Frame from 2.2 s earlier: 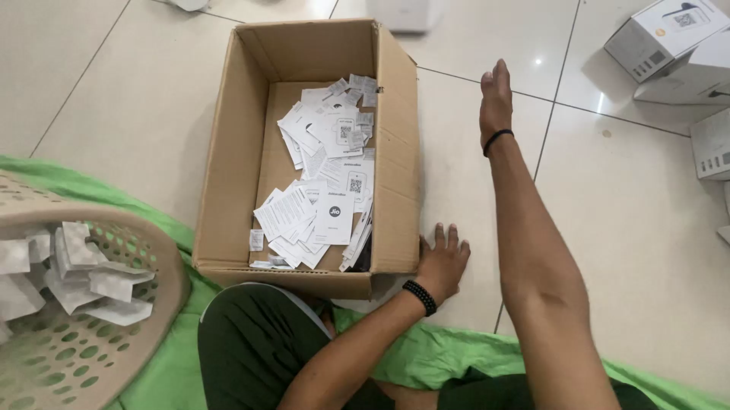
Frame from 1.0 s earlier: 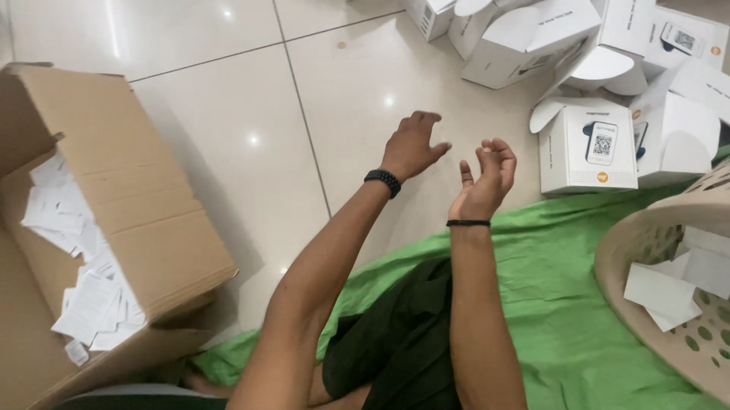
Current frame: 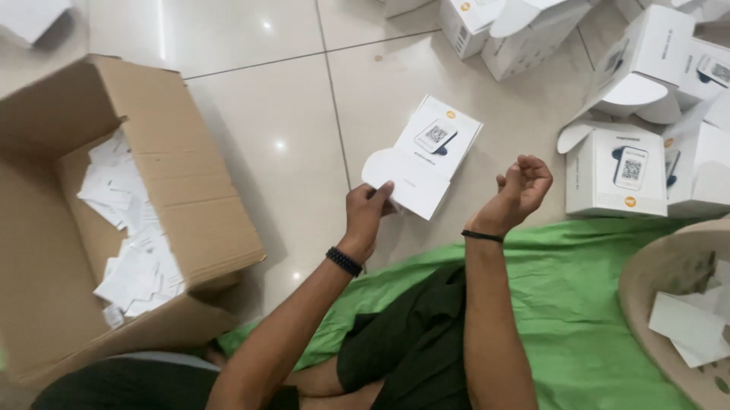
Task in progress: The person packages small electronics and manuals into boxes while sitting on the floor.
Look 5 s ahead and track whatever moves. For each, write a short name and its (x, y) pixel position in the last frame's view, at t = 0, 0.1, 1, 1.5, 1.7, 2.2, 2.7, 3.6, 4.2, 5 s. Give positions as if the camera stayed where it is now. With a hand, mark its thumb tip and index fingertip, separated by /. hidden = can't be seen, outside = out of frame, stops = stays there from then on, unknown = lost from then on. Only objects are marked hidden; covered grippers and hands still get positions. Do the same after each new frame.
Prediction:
white product box with QR code: (427, 154) (397, 177) (354, 229) stops
set of Jio manuals and leaflets: (180, 279) (180, 279) (180, 279) (180, 279) (180, 279) (197, 278) (124, 269) (89, 250) (101, 246) (118, 228)
left hand: (389, 183)/(393, 196) (362, 206)/(372, 209) (338, 213)/(358, 186) (245, 221)/(239, 190) (145, 230)/(136, 209) (215, 278)/(198, 242) (177, 240)/(175, 230) (229, 247)/(209, 212) (120, 221)/(135, 208) (94, 221)/(98, 215)
right hand: (516, 168)/(528, 163) (506, 168)/(518, 161) (446, 185)/(449, 178) (370, 211)/(372, 199) (250, 258)/(247, 247) (145, 259)/(138, 258) (146, 247)/(137, 219) (158, 231)/(156, 218) (163, 226)/(174, 213) (174, 210)/(189, 184)

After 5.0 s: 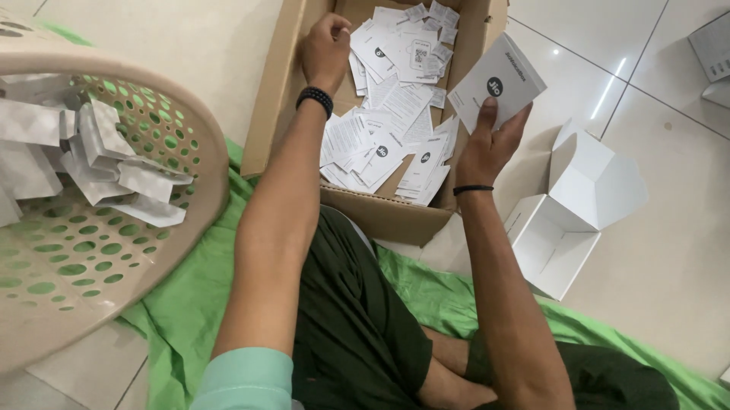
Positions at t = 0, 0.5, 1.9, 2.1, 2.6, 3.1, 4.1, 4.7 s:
white product box with QR code: (559, 228) (559, 228) (572, 229) (566, 230) (564, 287) (564, 287) (564, 287) (547, 235)
set of Jio manuals and leaflets: (496, 87) (488, 72) (537, 245) (529, 242) (525, 275) (520, 329) (520, 329) hidden
folded white cardboard insert: hidden hidden hidden hidden hidden (220, 174) (345, 158) (516, 219)
left hand: (343, 29)/(347, 26) (432, 73)/(433, 65) (519, 228)/(527, 212) (513, 231)/(517, 216) (517, 201)/(522, 175) (171, 169)/(174, 162) (327, 187)/(358, 176) (510, 246)/(511, 213)
right hand: (491, 96)/(513, 82) (486, 89)/(499, 84) (528, 241)/(563, 219) (512, 237)/(547, 206) (499, 210)/(534, 176) (178, 215)/(170, 181) (382, 239)/(365, 227) (586, 251)/(600, 227)

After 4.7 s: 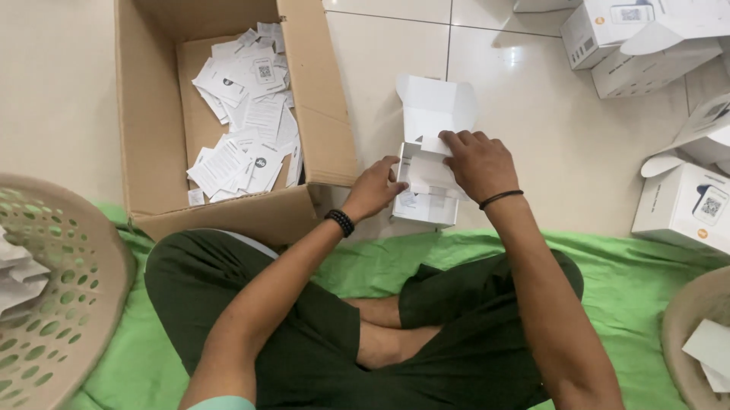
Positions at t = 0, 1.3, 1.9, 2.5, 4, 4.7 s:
white product box with QR code: (431, 165) (445, 163) (450, 160) (450, 160) (450, 160) (447, 169)
white cardboard tray with notches: hidden hidden outside outside (460, 182) (443, 184)
left hand: (404, 186)/(397, 160) (420, 196)/(419, 164) (710, 335)/outside (676, 352)/(706, 334) (431, 207)/(419, 158) (421, 199)/(422, 156)
right hand: (448, 160)/(446, 137) (455, 171)/(458, 160) outside outside (490, 174)/(490, 151) (458, 202)/(485, 157)

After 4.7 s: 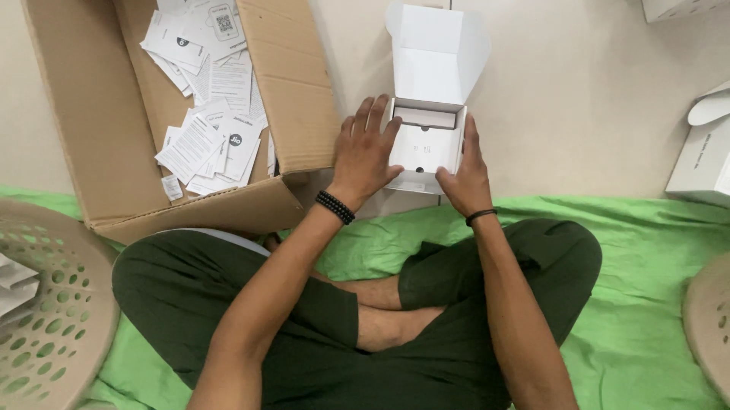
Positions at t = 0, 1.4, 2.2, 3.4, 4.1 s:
white product box with QR code: (428, 131) (441, 116) (440, 143) (467, 87) hidden
white cardboard tray with notches: (424, 149) (430, 131) hidden hidden hidden
left hand: (399, 169)/(397, 119) (359, 84)/(381, 62) (384, 97)/(408, 99) (395, 164)/(394, 123) (395, 172)/(394, 130)
right hand: (441, 168)/(473, 114) (570, 99)/(507, 82) (534, 111)/(485, 110) (483, 126)/(507, 117) outside

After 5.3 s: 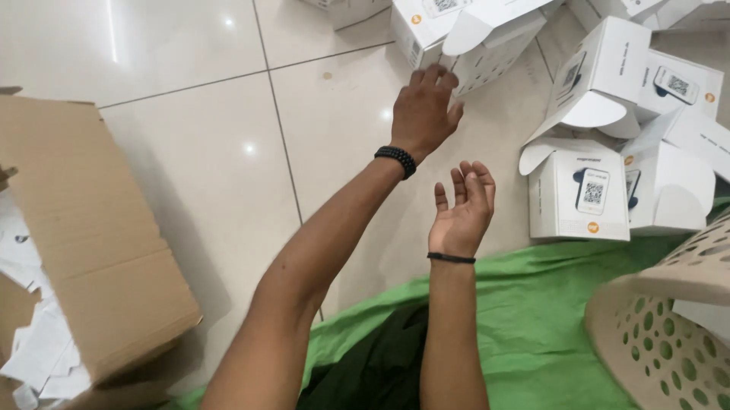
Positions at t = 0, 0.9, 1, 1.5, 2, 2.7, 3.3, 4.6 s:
white product box with QR code: (431, 28) (379, 197) (358, 217) (320, 216) (304, 255) (310, 272) stops
set of Jio manuals and leaflets: hidden hidden hidden hidden hidden (156, 320) (98, 319) (94, 298)
left hand: (460, 105)/(452, 83) (338, 143)/(329, 153) (304, 152)/(302, 157) (219, 171)/(156, 118) (134, 235)/(80, 198) (163, 338)/(146, 289) (95, 300)/(96, 293) (53, 280)/(62, 271)
right hand: (473, 177)/(476, 166) (452, 183)/(456, 175) (424, 184)/(429, 176) (349, 250)/(356, 206) (324, 252)/(334, 215) (67, 324)/(68, 318) (67, 324)/(48, 280) (80, 293)/(77, 272)

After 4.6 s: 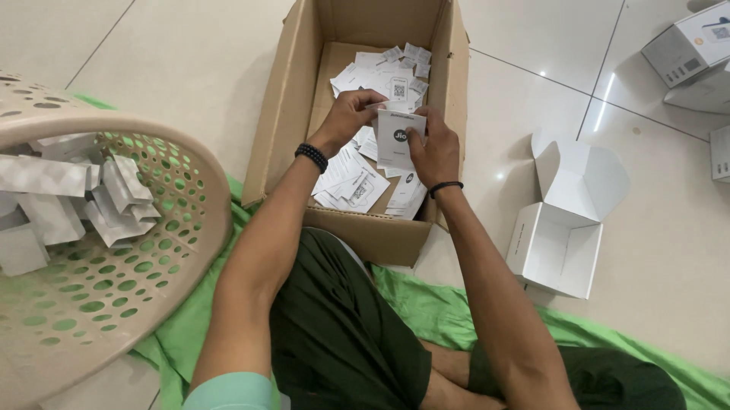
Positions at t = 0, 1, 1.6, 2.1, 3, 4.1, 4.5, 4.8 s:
white product box with QR code: (562, 233) (562, 233) (562, 233) (562, 233) (564, 218) (561, 234) stops
set of Jio manuals and leaflets: (399, 139) (400, 131) (404, 128) (418, 116) (528, 233) hidden hidden hidden
folded white cardboard insert: hidden hidden hidden hidden hidden (157, 185) (162, 180) (144, 177)
left hand: (383, 108)/(389, 107) (354, 133)/(348, 129) (348, 133)/(342, 127) (407, 135)/(399, 80) (529, 230)/(523, 195) (170, 198)/(159, 195) (169, 192)/(150, 190) (133, 177)/(110, 166)
right hand: (410, 129)/(418, 114) (411, 129)/(413, 120) (418, 123)/(424, 109) (434, 111)/(427, 102) (532, 234)/(550, 215) (179, 247)/(177, 216) (202, 227)/(201, 201) (196, 214)/(188, 195)

